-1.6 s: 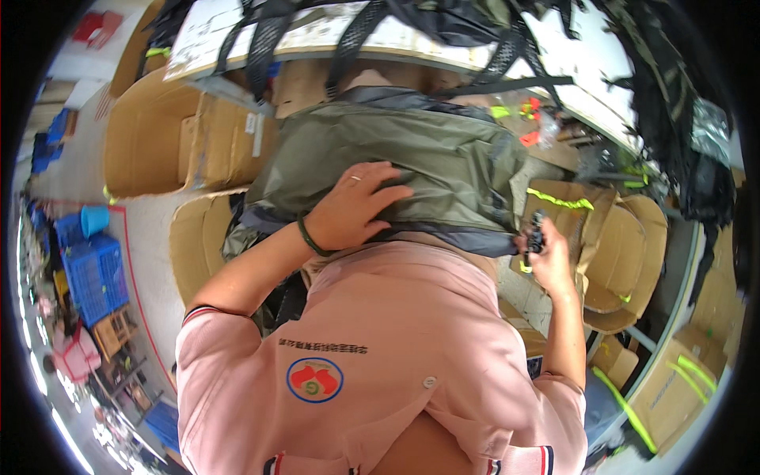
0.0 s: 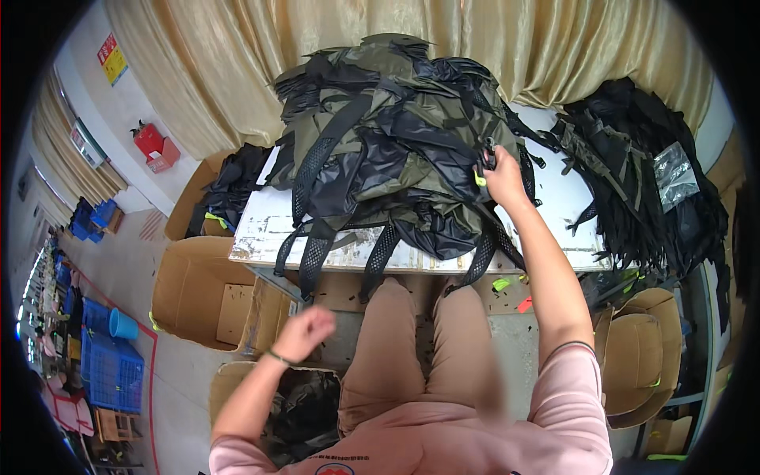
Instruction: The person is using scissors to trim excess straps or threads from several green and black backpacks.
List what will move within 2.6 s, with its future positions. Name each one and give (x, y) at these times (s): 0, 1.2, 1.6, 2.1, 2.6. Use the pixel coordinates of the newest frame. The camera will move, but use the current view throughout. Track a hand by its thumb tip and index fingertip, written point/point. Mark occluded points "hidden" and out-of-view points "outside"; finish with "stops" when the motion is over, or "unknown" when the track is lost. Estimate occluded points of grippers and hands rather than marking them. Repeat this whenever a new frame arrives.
small black scissors: (488, 156) (583, 174) (538, 226) (526, 244) (521, 239)
green and black backpack: (398, 142) (451, 132) (436, 164) (450, 180) (442, 173)
green and black backpack: (392, 69) (392, 69) (392, 69) (433, 86) (423, 80)
left hand: (331, 339)/(329, 330) (354, 110)/(339, 106) (399, 96)/(379, 103) (437, 98)/(429, 52) (406, 44)/(405, 34)
right hand: (479, 171)/(488, 161) (573, 186)/(579, 173) (528, 226)/(536, 212) (514, 238)/(522, 237) (511, 236)/(519, 234)

